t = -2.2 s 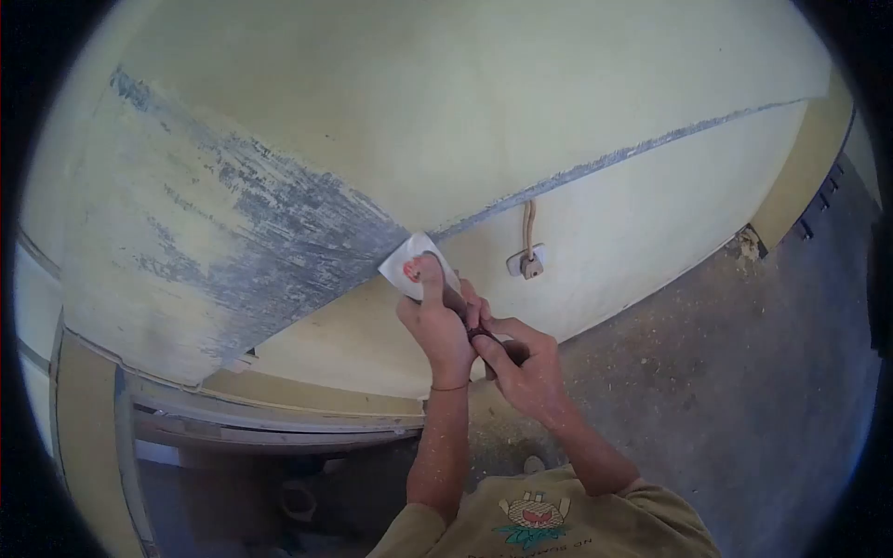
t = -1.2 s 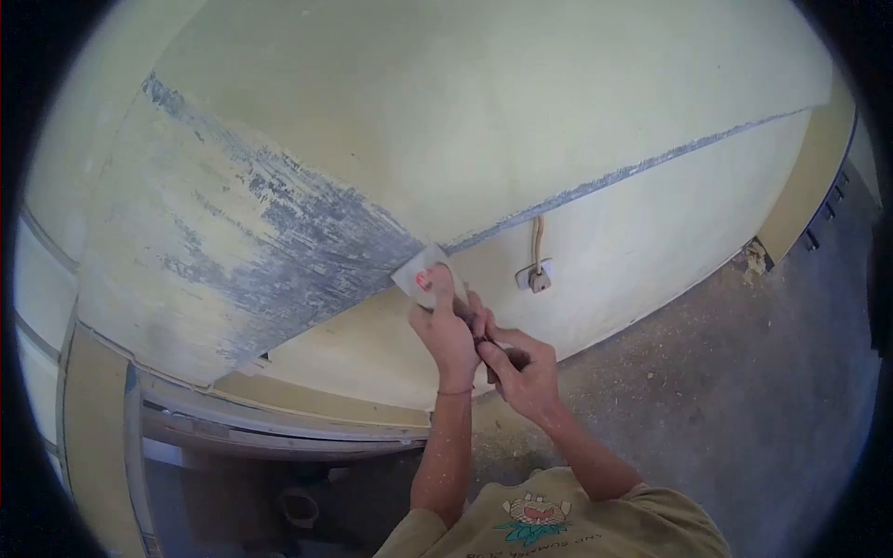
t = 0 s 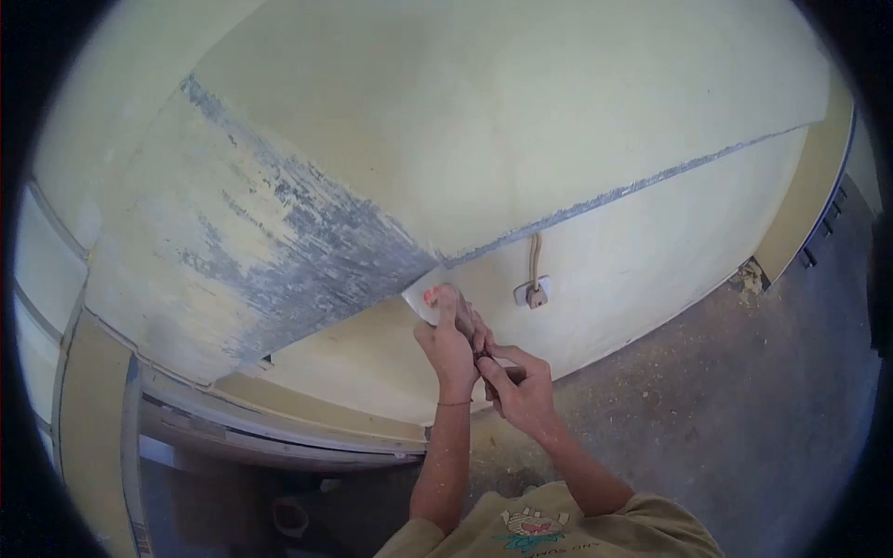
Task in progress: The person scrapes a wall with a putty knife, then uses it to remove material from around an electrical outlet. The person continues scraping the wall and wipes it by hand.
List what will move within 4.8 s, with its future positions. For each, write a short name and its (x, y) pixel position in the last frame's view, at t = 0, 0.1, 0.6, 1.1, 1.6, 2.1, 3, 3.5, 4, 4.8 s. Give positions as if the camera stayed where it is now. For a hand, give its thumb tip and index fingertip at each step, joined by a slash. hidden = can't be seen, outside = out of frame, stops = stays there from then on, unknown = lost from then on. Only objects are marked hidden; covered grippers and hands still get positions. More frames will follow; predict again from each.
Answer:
putty knife with dark red handle: (465, 328) (450, 309) (454, 320) (462, 327) (453, 325) (441, 311) (429, 301) (401, 251) (626, 503) (518, 478)
left hand: (442, 282)/(461, 305) (431, 270)/(447, 295) (432, 274)/(454, 299) (431, 278)/(453, 306) (429, 274)/(451, 301) (421, 259)/(439, 282) (404, 242)/(429, 266) (371, 193)/(404, 222) (458, 506)/(461, 494) (481, 469)/(493, 470)
right hand: (482, 351)/(478, 340) (478, 350)/(476, 338) (476, 357)/(471, 349) (480, 354)/(475, 344) (471, 353)/(467, 341) (462, 349)/(456, 339) (453, 332)/(448, 320) (431, 301)/(425, 294) (621, 497)/(627, 504) (518, 507)/(524, 494)

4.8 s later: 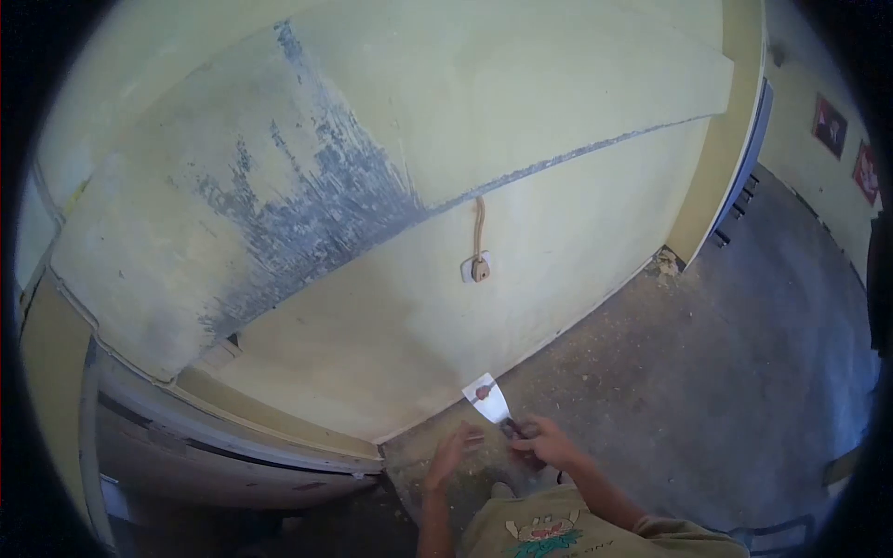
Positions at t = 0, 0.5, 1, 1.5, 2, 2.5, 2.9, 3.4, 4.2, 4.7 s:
putty knife with dark red handle: (504, 420) (457, 361) (426, 246) (431, 247) (424, 246) (416, 223) (428, 238) (418, 228) (412, 216) (428, 233)
left hand: (464, 426)/(475, 428) (450, 345)/(462, 346) (415, 237)/(431, 244) (481, 230)/(454, 236) (481, 228)/(447, 237) (479, 207)/(443, 215) (481, 215)/(446, 221) (474, 211)/(444, 219) (473, 205)/(463, 208) (485, 215)/(452, 222)
right hand: (514, 447)/(514, 436) (467, 337)/(466, 340) (447, 284)/(440, 269) (457, 287)/(446, 264) (453, 274)/(441, 261) (448, 264)/(435, 251) (449, 262)/(437, 249) (444, 264)/(432, 251) (443, 252)/(429, 240) (453, 258)/(439, 248)

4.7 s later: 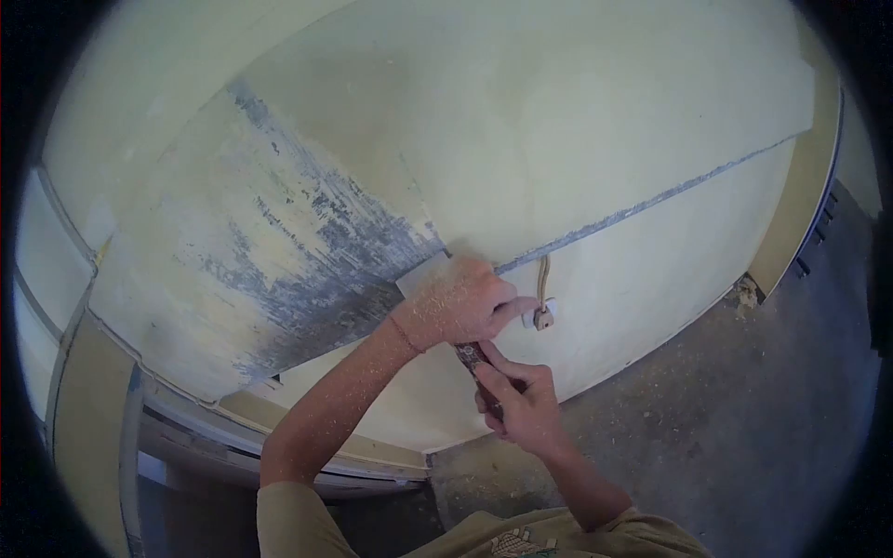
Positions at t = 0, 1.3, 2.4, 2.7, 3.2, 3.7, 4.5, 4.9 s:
putty knife with dark red handle: (459, 325) (434, 293) (420, 265) (433, 285) (507, 431) (667, 551) (689, 475) (698, 440)
left hand: (533, 306)/(493, 308) (518, 268)/(483, 273) (511, 246)/(477, 244) (519, 262)/(481, 265) (489, 377)/(478, 385) (466, 527)/(466, 526) (618, 521)/(619, 514) (643, 489)/(641, 493)
right hand: (483, 365)/(474, 340) (464, 342)/(455, 317) (459, 323)/(450, 292) (463, 342)/(455, 313) (533, 450)/(524, 435) (662, 538)/(671, 530) (691, 482)/(692, 478) (711, 453)/(710, 456)

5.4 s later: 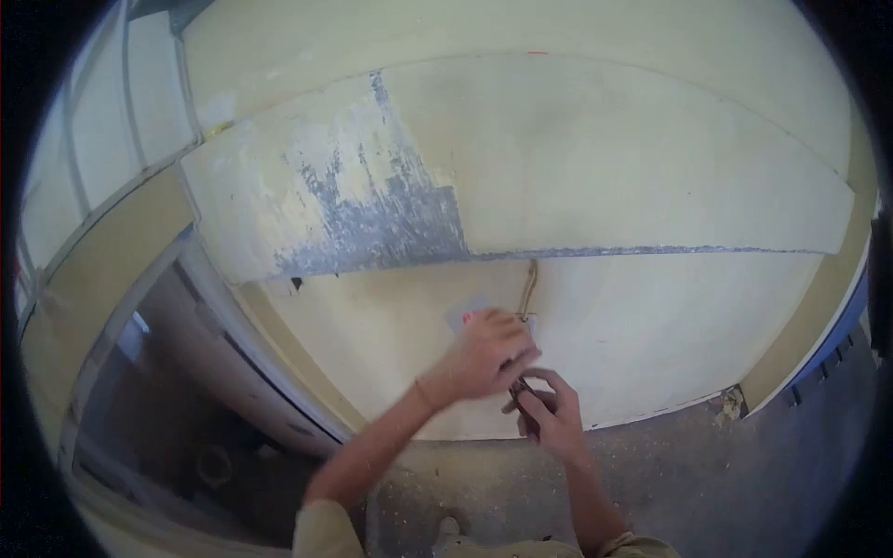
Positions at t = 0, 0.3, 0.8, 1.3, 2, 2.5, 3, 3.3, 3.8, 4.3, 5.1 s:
putty knife with dark red handle: (500, 357) (446, 264) (437, 247) (438, 245) (431, 225) (428, 223) (429, 231) (428, 231) (414, 190) (417, 204) (415, 197)
left hand: (529, 355)/(526, 352) (484, 267)/(466, 264) (479, 239)/(457, 237) (485, 233)/(460, 231) (471, 219)/(456, 220) (475, 217)/(451, 217) (472, 220)/(450, 219) (469, 219)/(450, 217) (459, 183)/(440, 181) (458, 190)/(436, 186) (456, 180)/(437, 183)
right hand: (525, 394)/(521, 375) (450, 302)/(460, 285) (445, 273)/(447, 271) (444, 271)/(445, 267) (443, 261)/(444, 260) (440, 258)/(441, 256) (436, 258)/(436, 256) (434, 253)/(436, 252) (426, 225)/(427, 227) (421, 227)/(423, 227) (419, 232)/(416, 233)

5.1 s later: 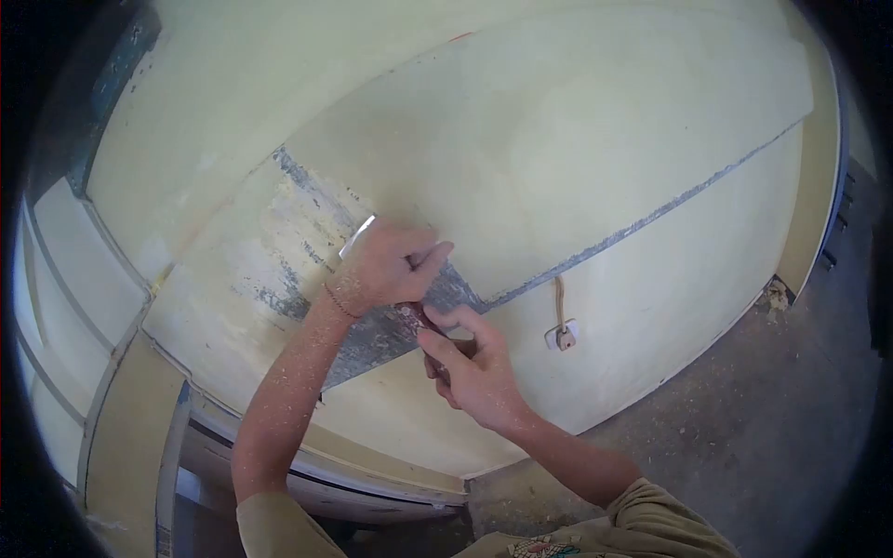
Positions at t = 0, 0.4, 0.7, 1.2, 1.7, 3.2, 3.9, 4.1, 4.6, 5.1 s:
putty knife with dark red handle: (396, 287) (384, 286) (316, 218) (691, 514) (586, 425) (443, 357) (446, 327) (443, 325) (450, 332) (440, 314)
left hand: (435, 242)/(413, 255) (427, 233)/(409, 242) (356, 141)/(319, 169) (487, 515)/(486, 511) (509, 497)/(524, 493) (440, 377)/(455, 356) (458, 357)/(485, 359) (454, 354)/(482, 363) (462, 356)/(486, 367) (457, 349)/(480, 359)
right hand: (421, 331)/(418, 329) (405, 320)/(405, 314) (335, 248)/(347, 263) (691, 517)/(703, 506) (604, 445)/(602, 449) (427, 368)/(434, 344) (411, 356)/(436, 328) (401, 356)/(431, 327) (429, 345)/(436, 334) (412, 338)/(427, 322)

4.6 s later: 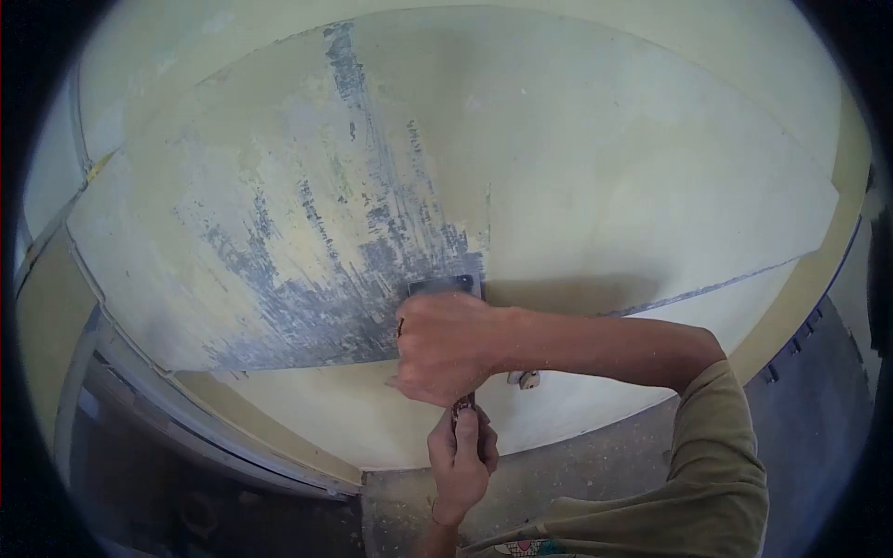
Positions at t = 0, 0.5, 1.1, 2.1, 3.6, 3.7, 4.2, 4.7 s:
putty knife with dark red handle: (455, 365) (454, 344) (459, 354) (461, 354) (440, 322) (447, 330) (440, 339) (436, 326)
left hand: (465, 402)/(485, 418) (466, 395)/(485, 410) (474, 390)/(496, 407) (466, 386)/(491, 404) (448, 371)/(474, 398) (453, 375)/(481, 401) (448, 379)/(476, 405) (443, 383)/(469, 412)
right hand: (424, 374)/(434, 361) (412, 365)/(437, 350) (419, 367)/(438, 354) (412, 348)/(438, 336) (404, 339)/(408, 317) (401, 342)/(425, 325) (398, 350)/(415, 334) (398, 326)/(417, 317)

